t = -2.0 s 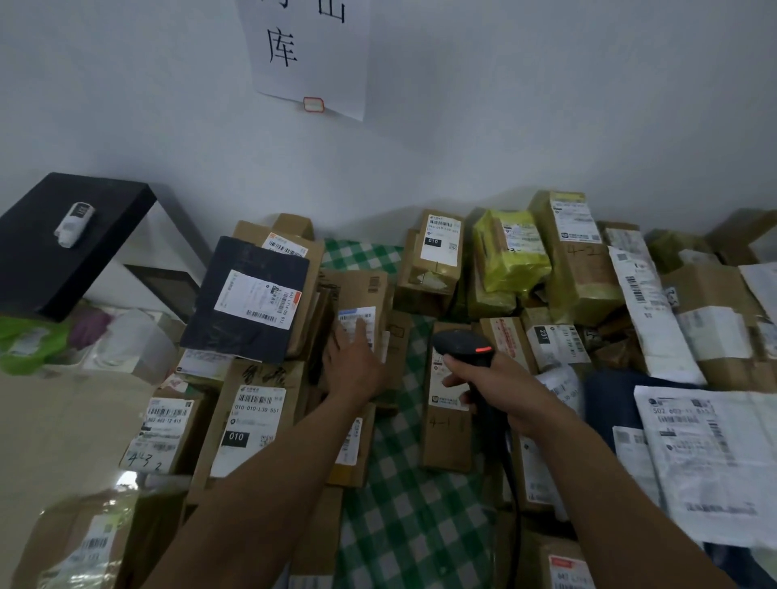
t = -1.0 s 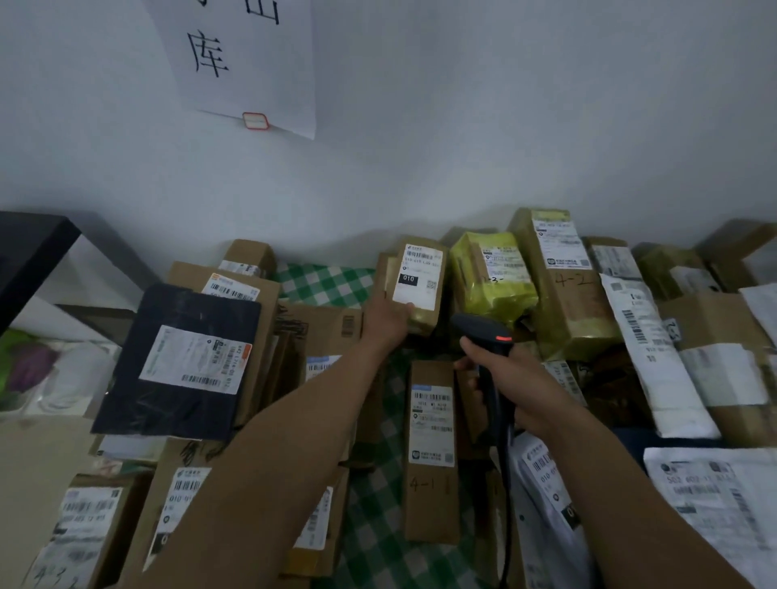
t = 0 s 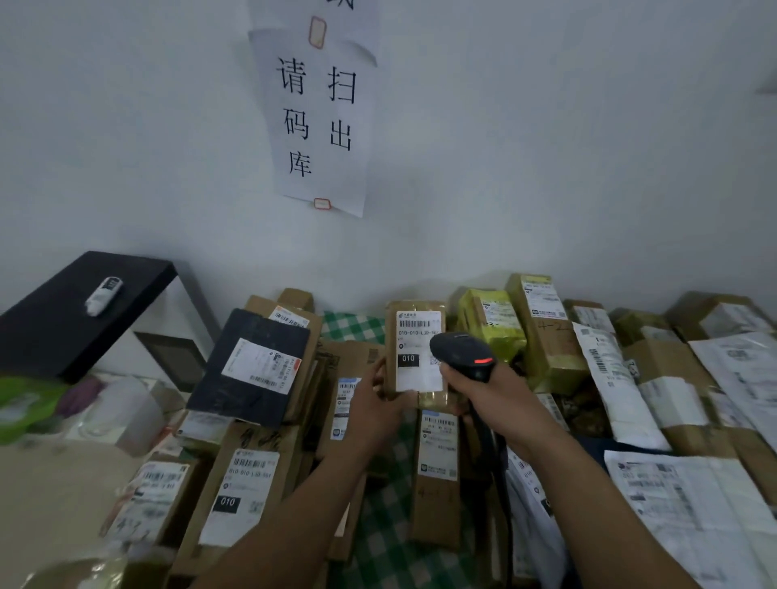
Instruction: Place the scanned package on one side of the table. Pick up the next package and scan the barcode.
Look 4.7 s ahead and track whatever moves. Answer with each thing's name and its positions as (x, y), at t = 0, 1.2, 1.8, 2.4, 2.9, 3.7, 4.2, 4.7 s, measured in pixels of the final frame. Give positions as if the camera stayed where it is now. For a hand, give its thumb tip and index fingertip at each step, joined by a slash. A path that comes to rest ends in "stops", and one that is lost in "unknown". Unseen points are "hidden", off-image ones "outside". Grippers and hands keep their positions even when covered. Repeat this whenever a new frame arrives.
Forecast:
black handheld barcode scanner: (470, 367) (449, 356) (431, 323) (454, 329) (470, 337) (464, 300) (456, 298) (444, 308)
small cardboard box with black 010 label: (418, 351) (384, 338) (362, 276) (366, 284) stops
cardboard box with yellow-tinted label: (416, 317) (416, 317) (416, 317) (416, 317) (428, 315) (429, 289) (420, 288) (385, 289)
left hand: (416, 392)/(397, 357) (392, 383)/(370, 359) (370, 306)/(333, 307) (425, 341)/(404, 327) (422, 340)/(405, 326) (416, 322)/(406, 305) (408, 320)/(397, 302) (366, 311)/(352, 293)
right hand: (442, 364)/(441, 362) (421, 356)/(419, 351) (413, 321)/(413, 325) (434, 325)/(434, 325) (450, 331)/(450, 328) (440, 293)/(440, 295) (431, 291)/(432, 293) (423, 305)/(421, 306)

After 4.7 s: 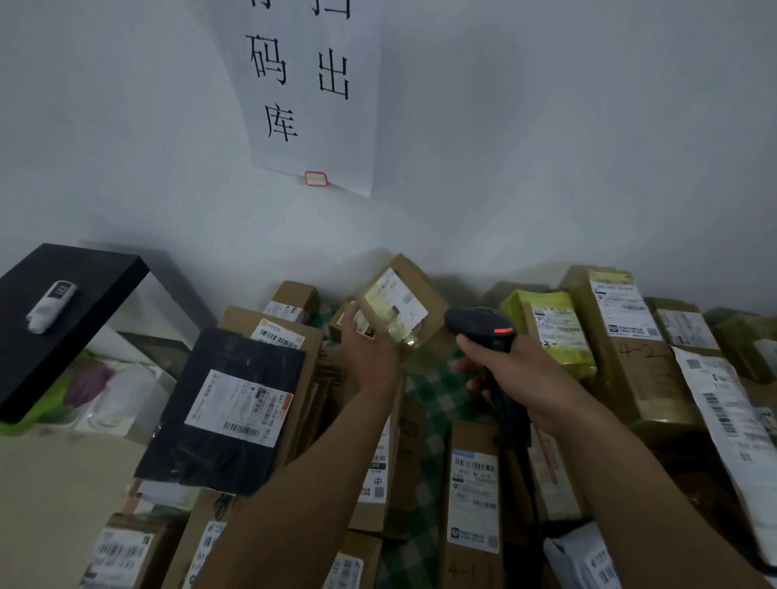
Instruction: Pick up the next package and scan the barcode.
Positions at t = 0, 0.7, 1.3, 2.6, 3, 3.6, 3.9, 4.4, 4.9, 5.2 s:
black handheld barcode scanner: (490, 341) (505, 348) (506, 348) (523, 438) (573, 586) outside outside outside outside outside
cardboard box with yellow-tinted label: (402, 308) (436, 324) (441, 328) (367, 303) stops
long cardboard box marked 4-1: (474, 512) (474, 512) (474, 512) (474, 512) (476, 518) outside outside outside outside outside
left hand: (378, 326)/(359, 302) (464, 371)/(422, 304) (440, 341)/(400, 304) (465, 456)/(462, 446) (479, 546)/(475, 537) outside outside outside outside outside
right hand: (458, 336)/(455, 334) (474, 343)/(473, 340) (477, 343)/(473, 345) (487, 426)/(485, 424) (528, 563)/(523, 560) outside outside outside outside outside

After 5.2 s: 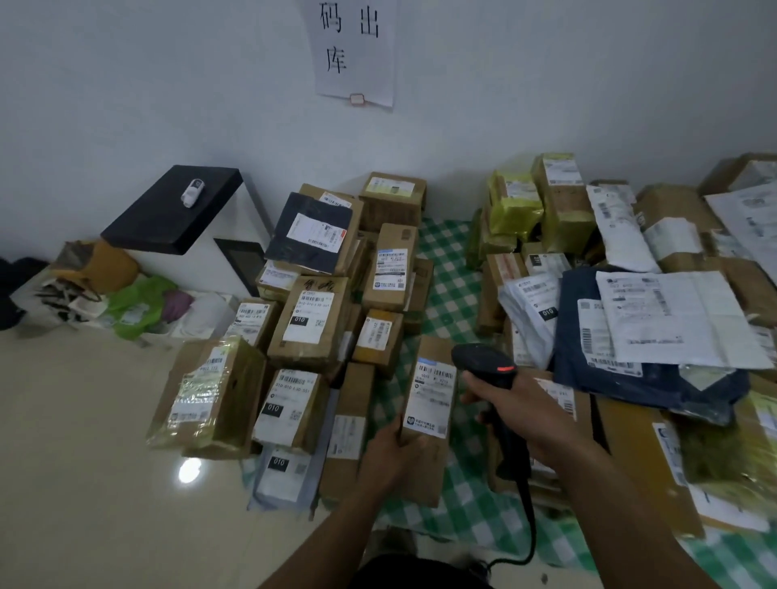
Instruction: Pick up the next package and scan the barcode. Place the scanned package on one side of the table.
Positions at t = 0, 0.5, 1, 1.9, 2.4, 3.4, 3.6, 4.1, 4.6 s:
black handheld barcode scanner: (492, 376) (482, 401) (500, 425) (629, 467) (551, 425) (514, 409) (517, 409) (531, 437) (533, 454)
long cardboard box marked 4-1: (427, 415) (410, 442) (398, 448) (445, 517) stops
small cardboard box marked 2-11: (552, 425) (552, 425) (552, 425) (534, 425) (462, 382) (443, 369) (445, 370) (452, 468) (452, 491)
left hand: (422, 439)/(419, 424) (413, 466)/(374, 430) (408, 465)/(375, 432) (542, 452)/(533, 428) (468, 417)/(451, 387) (446, 398)/(422, 366) (448, 401)/(432, 369) (452, 495)/(435, 468) (475, 503)/(447, 441)
right hand: (462, 373)/(461, 373) (452, 397)/(452, 398) (470, 419)/(470, 415) (596, 456)/(588, 464) (519, 420)/(513, 416) (484, 409)/(479, 407) (488, 409)/(482, 409) (502, 437)/(497, 436) (505, 451)/(500, 448)

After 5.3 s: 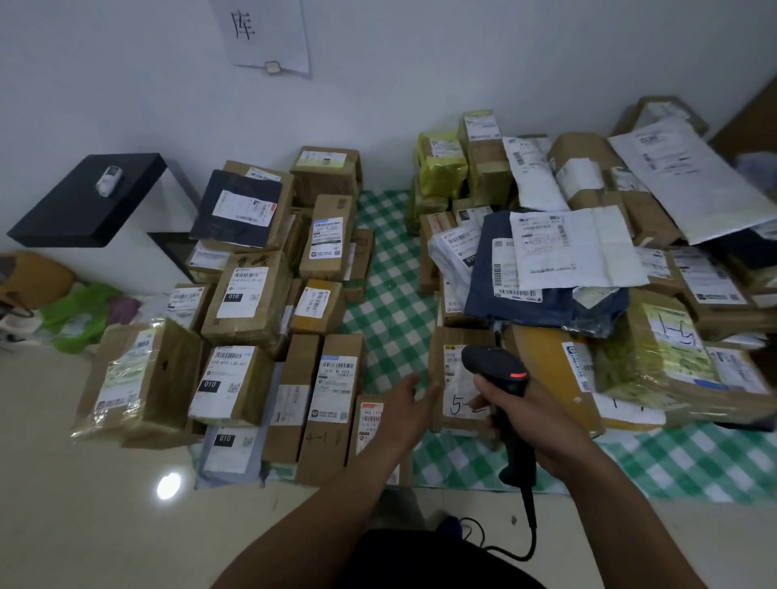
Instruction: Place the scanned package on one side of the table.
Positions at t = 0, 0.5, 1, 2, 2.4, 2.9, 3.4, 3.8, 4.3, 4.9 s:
black handheld barcode scanner: (500, 381) (515, 379) (458, 360) (437, 356) (437, 356) (390, 375) (425, 369) (519, 336) (594, 330) (601, 332)
cardboard box marked 5-2: (463, 381) (460, 385) (400, 352) (388, 337) (361, 350) (298, 411) (291, 407) stops
left hand: (439, 382)/(423, 373) (447, 403)/(422, 376) (403, 375)/(379, 345) (391, 363)/(359, 330) (353, 374)/(338, 350) (286, 418)/(278, 402) (333, 416)/(306, 390) (450, 292)/(445, 286) (545, 270)/(514, 243) (513, 284)/(512, 266)
right hand: (473, 377)/(474, 366) (488, 378)/(484, 381) (433, 366)/(431, 366) (409, 359)/(409, 357) (409, 361)/(409, 355) (363, 386)/(363, 378) (400, 376)/(401, 373) (488, 331)/(487, 330) (563, 318)/(563, 318) (570, 319)/(571, 316)

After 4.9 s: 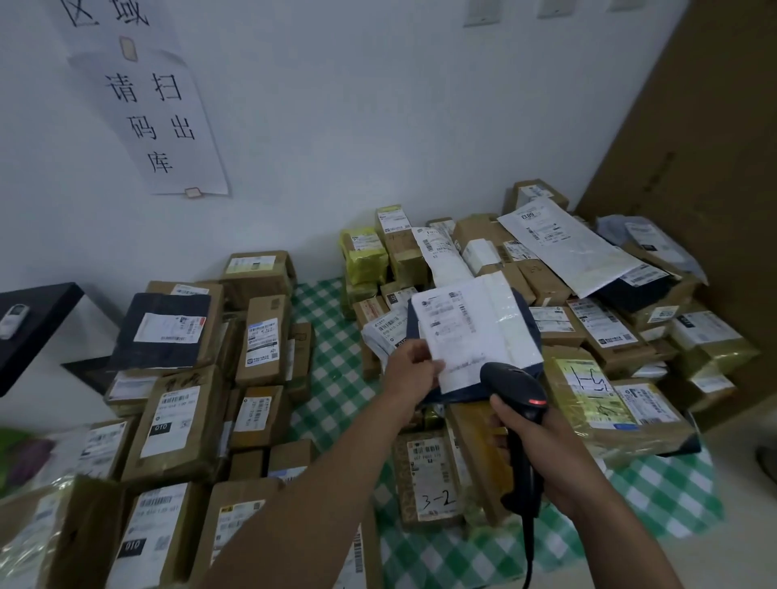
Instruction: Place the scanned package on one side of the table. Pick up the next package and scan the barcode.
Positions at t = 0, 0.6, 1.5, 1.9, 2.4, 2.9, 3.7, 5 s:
black handheld barcode scanner: (518, 404) (428, 398) (370, 403) (342, 404) (246, 406) (246, 418) (166, 480) (438, 381)
white mailer envelope: (474, 330) (395, 378) (332, 382) (292, 392) (159, 424) (148, 428) stops
dark blue plastic mailer bag: (474, 358) (474, 358) (474, 358) (474, 358) (474, 358) (474, 358) (474, 358) (485, 344)
left hand: (441, 365)/(436, 348) (355, 387)/(343, 383) (304, 395)/(292, 393) (265, 409)/(246, 405) (109, 429)/(109, 417) (178, 406)/(138, 391) (85, 534)/(19, 510) (409, 357)/(403, 353)
right hand: (489, 398)/(491, 392) (400, 398)/(401, 399) (338, 414)/(341, 407) (314, 417)/(314, 411) (224, 424)/(227, 418) (225, 436)/(229, 431) (142, 510)/(152, 494) (414, 385)/(418, 374)

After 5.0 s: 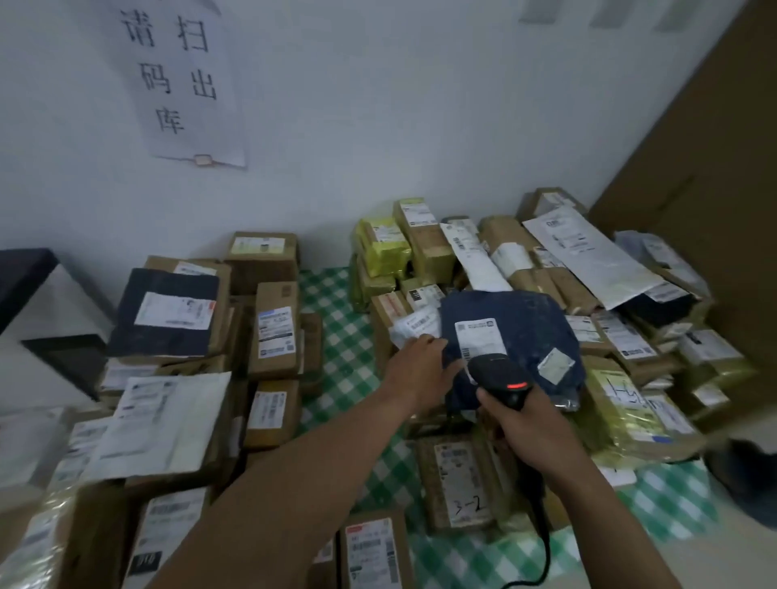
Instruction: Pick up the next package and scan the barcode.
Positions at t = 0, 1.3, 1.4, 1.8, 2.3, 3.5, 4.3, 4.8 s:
black handheld barcode scanner: (505, 390) (532, 374) (509, 365) (410, 347) (380, 357) (291, 306) (327, 301) (332, 299)
dark blue plastic mailer bag: (510, 349) (483, 323) (446, 300) (351, 268) (317, 275) (201, 267) (277, 285) (283, 277)
left hand: (460, 361)/(449, 355) (440, 328)/(428, 313) (410, 312)/(395, 297) (318, 290)/(299, 275) (282, 302)/(262, 287) (171, 277)/(133, 273) (265, 319)/(261, 284) (276, 302)/(277, 296)
right hand: (479, 393)/(480, 380) (506, 376)/(505, 383) (484, 369)/(483, 375) (388, 362)/(391, 353) (359, 374)/(360, 350) (273, 322)/(272, 314) (311, 312)/(312, 304) (317, 309)/(320, 307)

